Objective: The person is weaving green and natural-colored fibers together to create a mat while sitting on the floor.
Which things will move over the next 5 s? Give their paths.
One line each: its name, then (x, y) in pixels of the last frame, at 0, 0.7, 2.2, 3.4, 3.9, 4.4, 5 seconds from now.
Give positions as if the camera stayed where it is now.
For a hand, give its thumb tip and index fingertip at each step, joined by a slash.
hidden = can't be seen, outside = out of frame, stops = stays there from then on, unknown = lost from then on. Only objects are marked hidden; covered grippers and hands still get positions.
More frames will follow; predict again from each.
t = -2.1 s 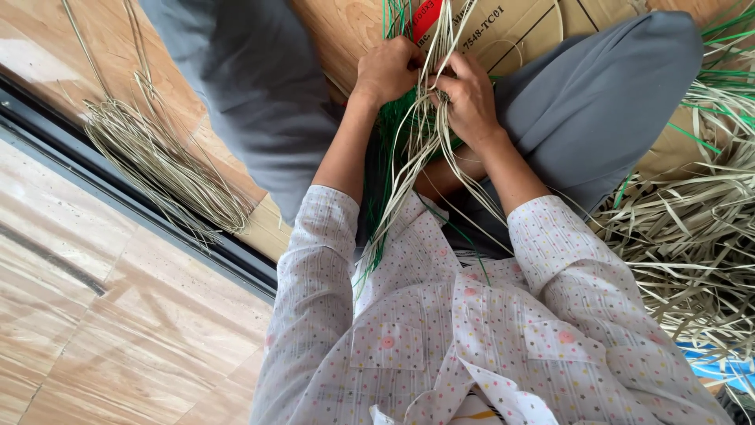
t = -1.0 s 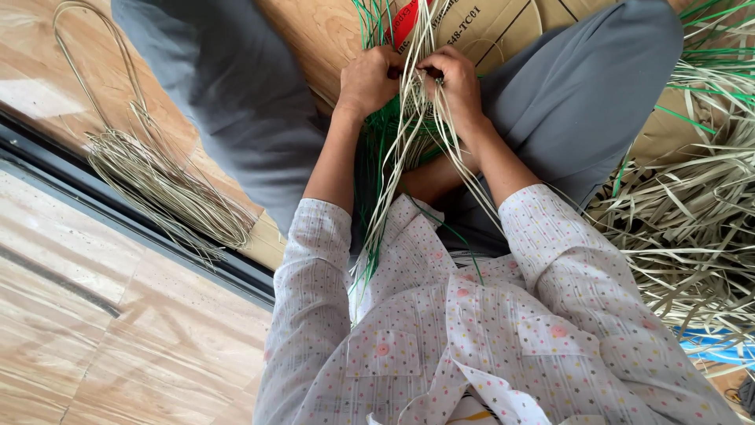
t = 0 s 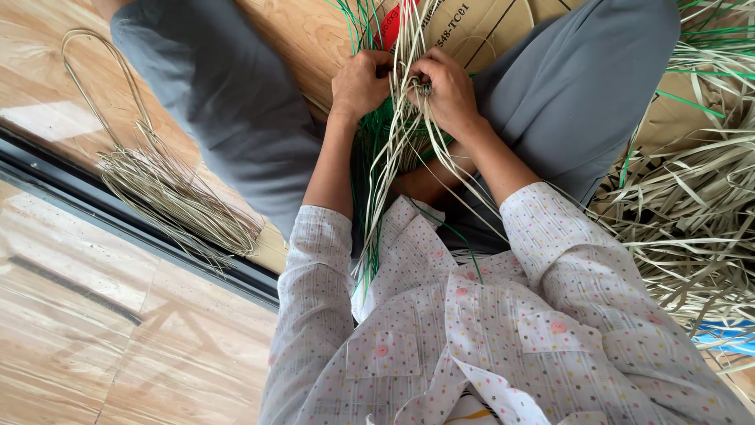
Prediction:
left hand: (390, 78)/(397, 77) (396, 75)/(398, 79) (399, 82)/(392, 82) (388, 80)/(398, 82) (400, 84)/(401, 77) (399, 82)/(402, 79) (405, 80)/(402, 84)
right hand: (411, 90)/(410, 77) (411, 81)/(408, 74) (405, 94)/(407, 84) (422, 70)/(415, 65) (408, 92)/(413, 83) (415, 84)/(418, 74) (418, 75)/(422, 68)

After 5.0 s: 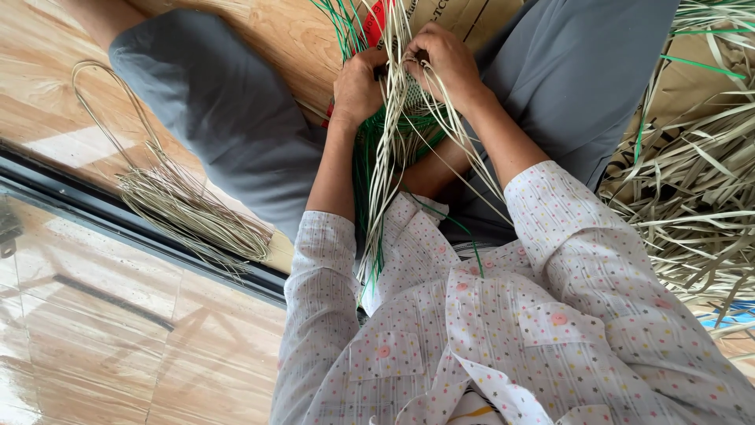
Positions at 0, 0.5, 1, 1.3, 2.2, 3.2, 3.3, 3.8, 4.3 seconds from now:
right hand: (407, 66)/(410, 58) (402, 85)/(407, 73) (410, 66)/(411, 58) (404, 53)/(403, 49) (409, 87)/(411, 76) (409, 60)/(416, 56) (408, 62)/(412, 52) (416, 93)/(414, 85) (407, 52)/(410, 46)

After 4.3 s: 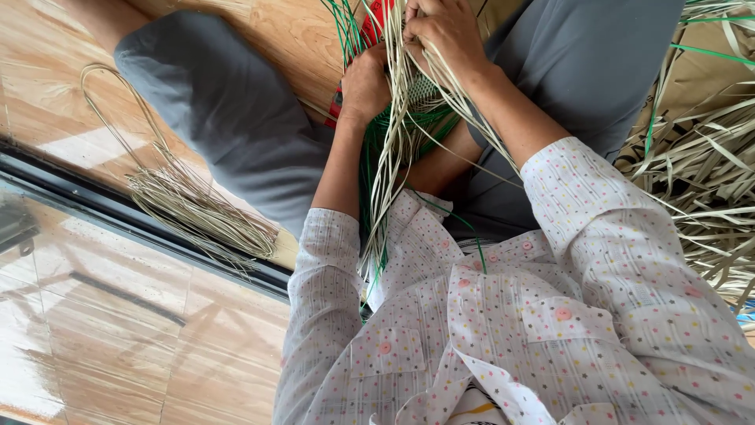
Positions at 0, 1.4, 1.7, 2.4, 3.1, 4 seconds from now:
left hand: (393, 71)/(390, 70) (385, 73)/(389, 69) (409, 65)/(400, 61) (408, 67)/(402, 58) (401, 70)/(399, 59) (407, 67)/(401, 56)
right hand: (403, 46)/(407, 40) (404, 43)/(407, 37) (417, 64)/(421, 53) (417, 70)/(417, 65) (415, 62)/(418, 54) (421, 62)/(427, 51)

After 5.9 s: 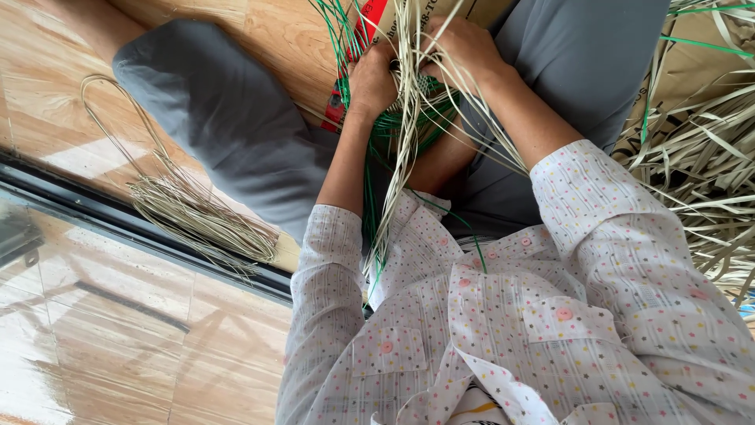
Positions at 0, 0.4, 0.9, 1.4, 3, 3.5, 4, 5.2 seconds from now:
green and natural fiber woven mat: (410, 90) (411, 92) (414, 92) (413, 95) (421, 85) (419, 85) (443, 78) (422, 90)
left hand: (397, 71)/(410, 53) (395, 73)/(414, 61) (394, 77)/(413, 67) (396, 76)/(411, 63) (398, 63)/(401, 65) (395, 71)/(405, 72) (411, 52)/(418, 48) (407, 44)/(405, 30)
right hand: (425, 73)/(427, 51) (428, 53)/(422, 48) (426, 58)/(422, 44) (428, 69)/(415, 55) unknown

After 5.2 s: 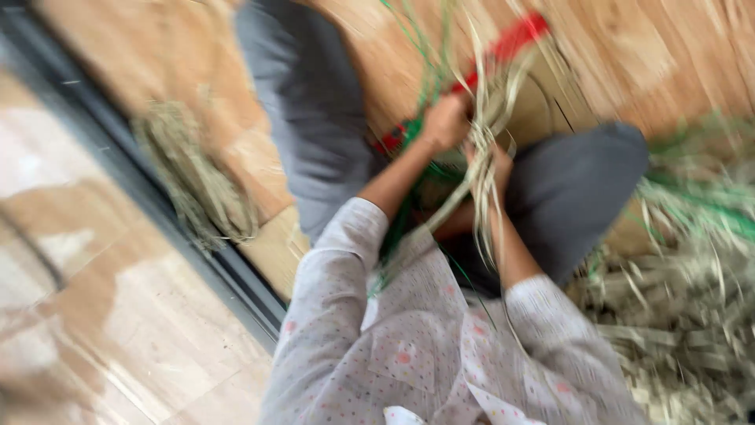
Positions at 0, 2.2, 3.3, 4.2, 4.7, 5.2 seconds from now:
green and natural fiber woven mat: (454, 159) (444, 142) (421, 139) stops
left hand: (467, 121)/(470, 111) (459, 94)/(431, 48) (453, 163)/(452, 166) (407, 100)/(409, 98) (396, 116)/(387, 113) (393, 117)/(388, 121)
right hand: (467, 145)/(469, 145) outside/(581, 414) (498, 126)/(494, 132) (413, 109)/(420, 115) unknown

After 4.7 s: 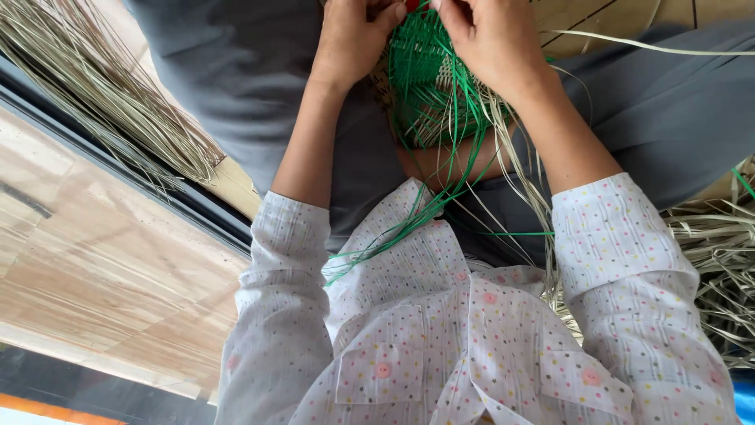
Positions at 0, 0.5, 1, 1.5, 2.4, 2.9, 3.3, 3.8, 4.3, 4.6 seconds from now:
green and natural fiber woven mat: (439, 65) (445, 66) (457, 58) (455, 61) (451, 66) (463, 64) (465, 53) (465, 53) (468, 52) (467, 60)
left hand: (404, 7)/(389, 5) (398, 12)/(389, 26) (392, 25)/outside (451, 88)/(390, 46) (523, 205)/(532, 197) (409, 85)/(411, 47) (408, 39)/(409, 3) (411, 34)/outside (430, 44)/(405, 3) (423, 44)/(407, 4)

